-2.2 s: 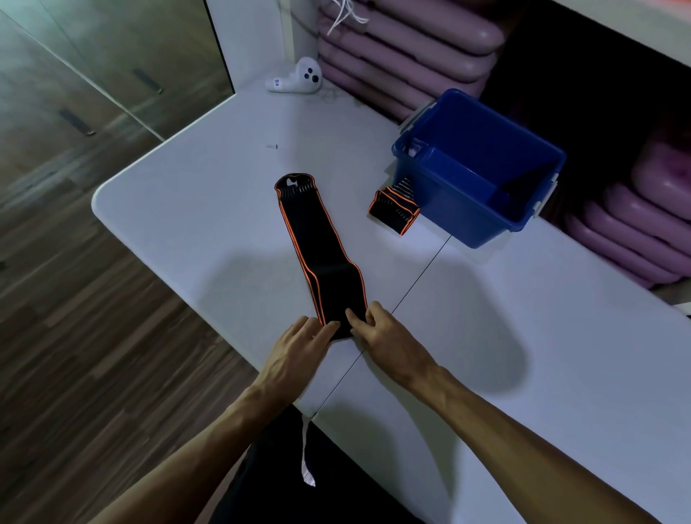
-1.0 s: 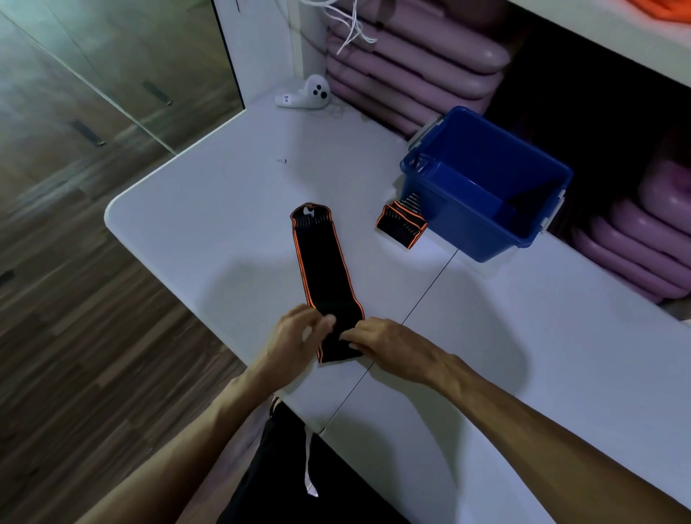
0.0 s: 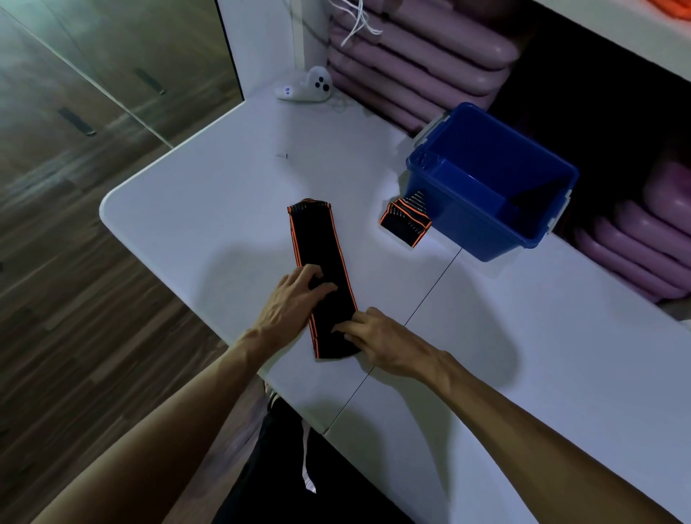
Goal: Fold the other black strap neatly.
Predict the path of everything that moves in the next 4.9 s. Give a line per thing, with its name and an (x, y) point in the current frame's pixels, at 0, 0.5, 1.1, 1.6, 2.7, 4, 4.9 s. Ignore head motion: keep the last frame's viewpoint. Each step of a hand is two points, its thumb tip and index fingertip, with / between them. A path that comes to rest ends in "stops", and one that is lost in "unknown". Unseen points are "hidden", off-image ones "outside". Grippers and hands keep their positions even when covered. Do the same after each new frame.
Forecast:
black strap with orange edges: (324, 279) (327, 287) (325, 282) (322, 277) (319, 269) (327, 261) (330, 261)
left hand: (320, 302)/(333, 284) (320, 325)/(364, 320) (329, 308)/(362, 313) (317, 351)/(327, 338) (325, 322)/(325, 307) (319, 297)/(313, 295) (324, 251)/(331, 227)
right hand: (347, 332)/(332, 322) (356, 368)/(340, 353) (369, 356)/(345, 344) (363, 340)/(338, 326) (341, 306)/(338, 307) (339, 293)/(339, 285) (335, 319)/(338, 285)

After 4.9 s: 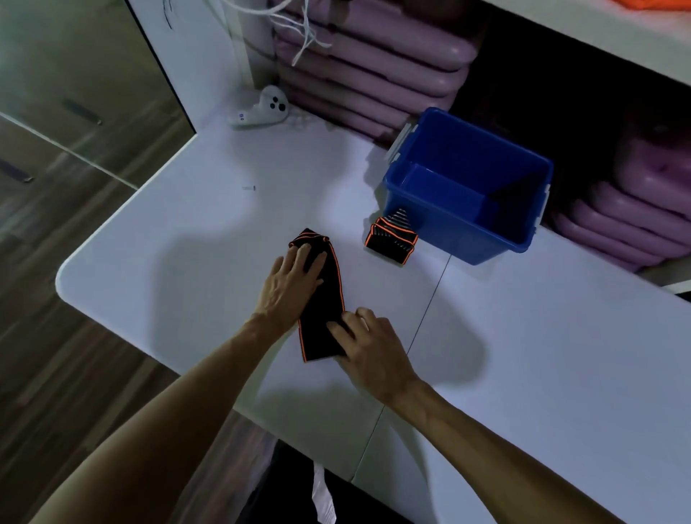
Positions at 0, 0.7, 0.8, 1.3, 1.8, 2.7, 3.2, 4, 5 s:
black strap with orange edges: (322, 296) (319, 288) (319, 285) (316, 278) (314, 274) (313, 275) (313, 275) (311, 269) (309, 260)
left hand: (313, 285)/(315, 258) (317, 281)/(320, 248) (320, 282)/(321, 249) (292, 261)/(303, 257) (306, 295)/(301, 278) (310, 260)/(309, 257) (297, 237)/(298, 229) (310, 237)/(305, 234) (299, 274)/(293, 251)
right hand: (339, 358)/(335, 321) (331, 337)/(332, 316) (332, 330)/(332, 312) (328, 295)/(324, 286) (325, 289)/(325, 285) (330, 310)/(326, 282) (331, 312)/(326, 285) (325, 288)/(314, 267) (313, 278)/(314, 255)

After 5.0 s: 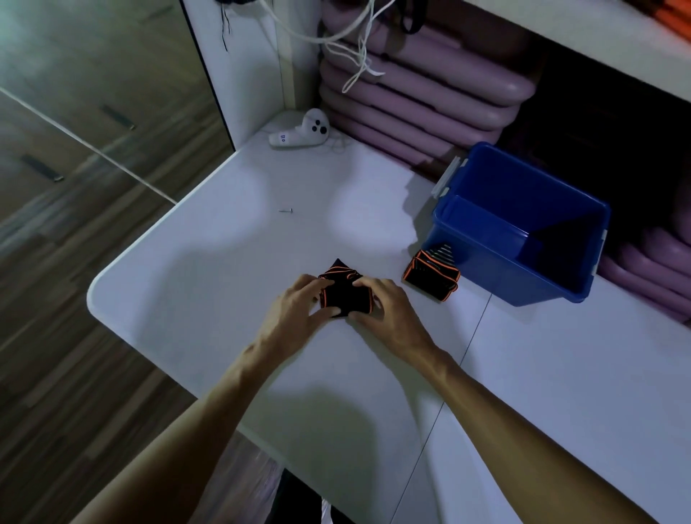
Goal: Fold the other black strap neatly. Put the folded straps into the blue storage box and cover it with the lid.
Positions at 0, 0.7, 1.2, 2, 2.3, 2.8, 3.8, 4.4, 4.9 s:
black strap with orange edges: (345, 291) (382, 298) (516, 211) (468, 221) stops
black strap with orange edges: (432, 274) (432, 274) (432, 274) (432, 274) (432, 274) (435, 280) (446, 298) (447, 298) (502, 274)
left hand: (337, 307)/(331, 282) (369, 301)/(382, 273) (467, 174)/(470, 157) (451, 179)/(446, 162) (405, 264)/(423, 239) (434, 277)/(430, 266) (426, 312)/(432, 294) (439, 291)/(440, 264) (480, 247)/(484, 236)
right hand: (351, 312)/(352, 286) (388, 305)/(398, 278) (535, 210)/(548, 189) (503, 205)/(521, 193) (503, 290)/(512, 278) (444, 289)/(460, 265) (464, 301)/(464, 284) (449, 316)/(471, 289) (509, 292)/(530, 260)

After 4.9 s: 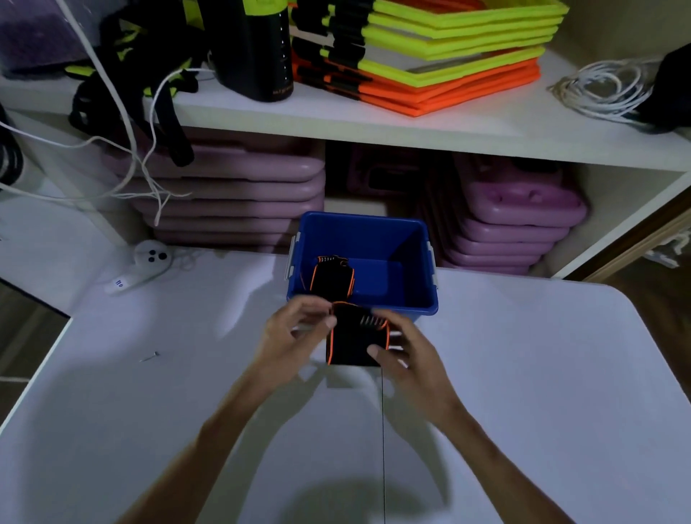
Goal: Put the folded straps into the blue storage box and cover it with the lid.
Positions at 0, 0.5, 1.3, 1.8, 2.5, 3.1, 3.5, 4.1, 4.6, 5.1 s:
black strap with orange edges: (357, 336) (373, 268) (373, 269) (382, 265) hidden hidden hidden hidden hidden hidden
left hand: (331, 319)/(330, 309) (310, 258)/(310, 240) (313, 265)/(309, 241) (345, 189)/(342, 162) unknown
right hand: (371, 347)/(373, 312) (385, 265)/(383, 236) (382, 274)/(394, 245) (417, 192)/(426, 168) unknown

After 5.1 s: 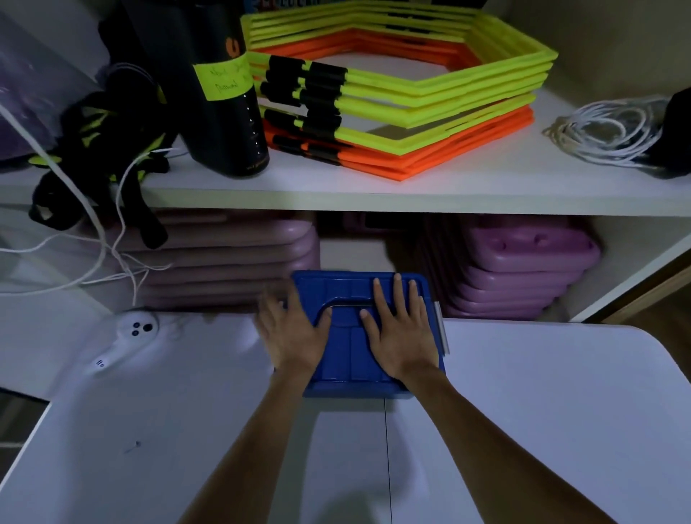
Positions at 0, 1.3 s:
left hand: (330, 308)/(285, 278) (314, 318)/(292, 298)
right hand: (367, 312)/(382, 278) (392, 312)/(433, 303)

